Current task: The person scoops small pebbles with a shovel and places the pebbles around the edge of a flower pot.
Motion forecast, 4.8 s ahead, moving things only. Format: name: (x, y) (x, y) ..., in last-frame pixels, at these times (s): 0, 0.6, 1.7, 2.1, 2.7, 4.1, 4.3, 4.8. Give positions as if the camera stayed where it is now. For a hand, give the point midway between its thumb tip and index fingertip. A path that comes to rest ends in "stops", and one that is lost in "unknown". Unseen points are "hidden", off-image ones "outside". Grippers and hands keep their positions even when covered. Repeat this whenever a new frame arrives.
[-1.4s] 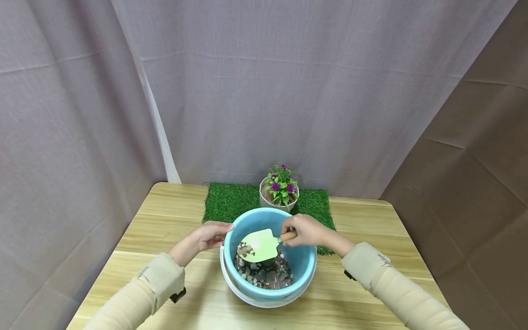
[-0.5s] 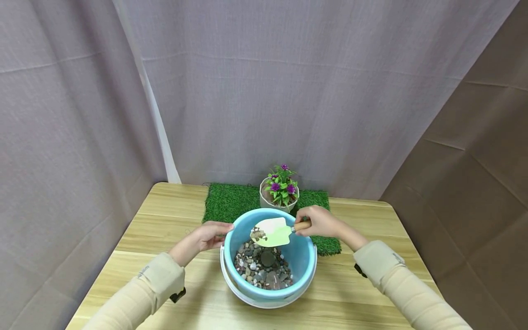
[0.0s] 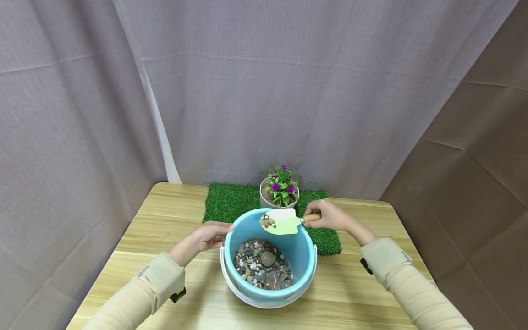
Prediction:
light green shovel with wooden handle: (290, 221) (303, 211) (324, 195) (322, 195) (313, 191) (312, 186) (314, 187) (320, 188)
scoop of small pebbles: (268, 222) (283, 208) (305, 191) (304, 190) (298, 189) hidden hidden hidden
right hand: (314, 222) (327, 213) (345, 201) (341, 200) (333, 196) (331, 190) (334, 192) (343, 192)

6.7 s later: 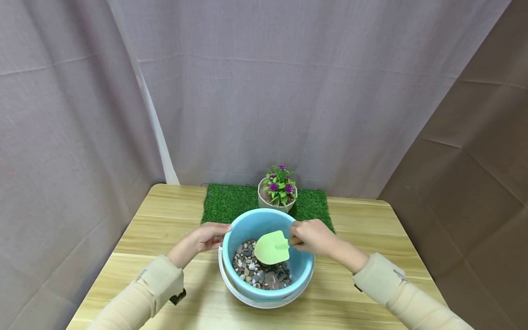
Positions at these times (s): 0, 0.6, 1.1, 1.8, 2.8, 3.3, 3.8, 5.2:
light green shovel with wooden handle: (278, 246) (275, 256) (268, 257) (261, 257) (269, 240) (276, 230) (288, 220) (316, 204)
scoop of small pebbles: hidden hidden hidden (244, 266) (249, 247) (256, 236) (267, 222) (297, 200)
right hand: (305, 242) (302, 247) (290, 251) (287, 250) (294, 236) (300, 229) (311, 221) (338, 207)

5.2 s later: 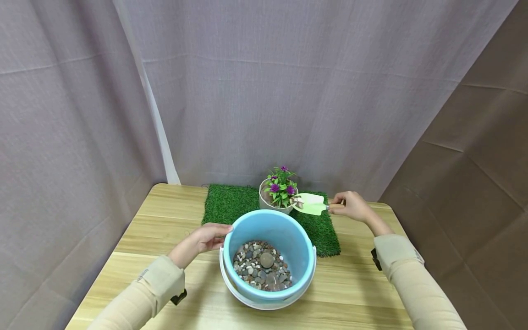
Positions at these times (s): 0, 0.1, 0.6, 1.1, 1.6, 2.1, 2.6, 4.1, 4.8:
light green shovel with wooden handle: (318, 205) (319, 204) (322, 199) (315, 194) (307, 188) (300, 184) (302, 181) (309, 196) (291, 235)
right hand: (339, 209) (340, 208) (342, 204) (333, 199) (327, 192) (316, 189) (320, 185) (333, 202) (319, 234)

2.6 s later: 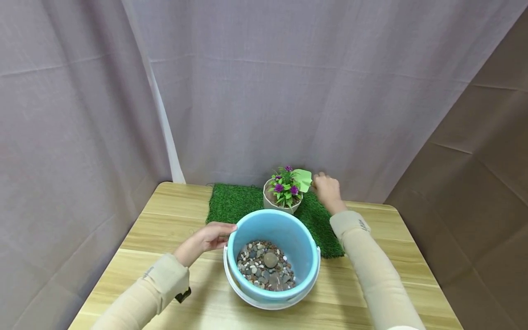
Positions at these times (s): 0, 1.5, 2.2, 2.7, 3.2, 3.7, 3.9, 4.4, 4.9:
light green shovel with wooden handle: (306, 182) (313, 196) (294, 235) (283, 249) (281, 254) (279, 262) (276, 267) (269, 270) (271, 263)
right hand: (324, 186) (337, 202) (322, 235) (306, 245) (307, 243) (302, 251) (297, 254) (290, 260) (295, 254)

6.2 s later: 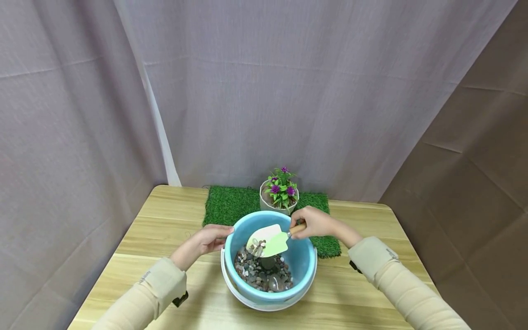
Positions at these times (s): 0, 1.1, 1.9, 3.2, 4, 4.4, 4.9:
light green shovel with wooden handle: (276, 238) (299, 216) (316, 207) (315, 197) (304, 192) (297, 183) (303, 181)
scoop of small pebbles: (257, 247) (279, 219) (297, 206) (300, 194) hidden hidden hidden
right hand: (300, 234) (321, 216) (338, 209) (335, 202) (321, 194) (314, 188) (322, 185)

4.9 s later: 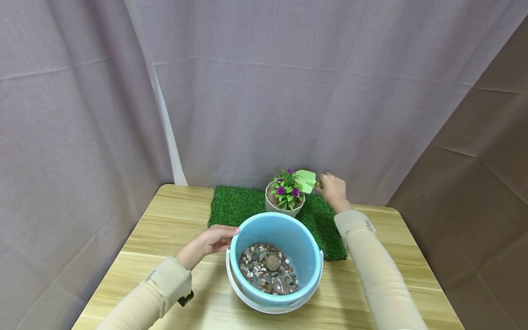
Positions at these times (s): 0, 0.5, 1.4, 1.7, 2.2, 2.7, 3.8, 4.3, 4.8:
light green shovel with wooden handle: (309, 182) (320, 186) (329, 195) (323, 196) (301, 224) (289, 247) (274, 268) (271, 270) (268, 263)
scoop of small pebbles: hidden hidden hidden hidden hidden hidden hidden (257, 282) (249, 271)
right hand: (328, 187) (339, 192) (351, 198) (345, 200) (326, 224) (316, 241) (298, 260) (293, 261) (292, 257)

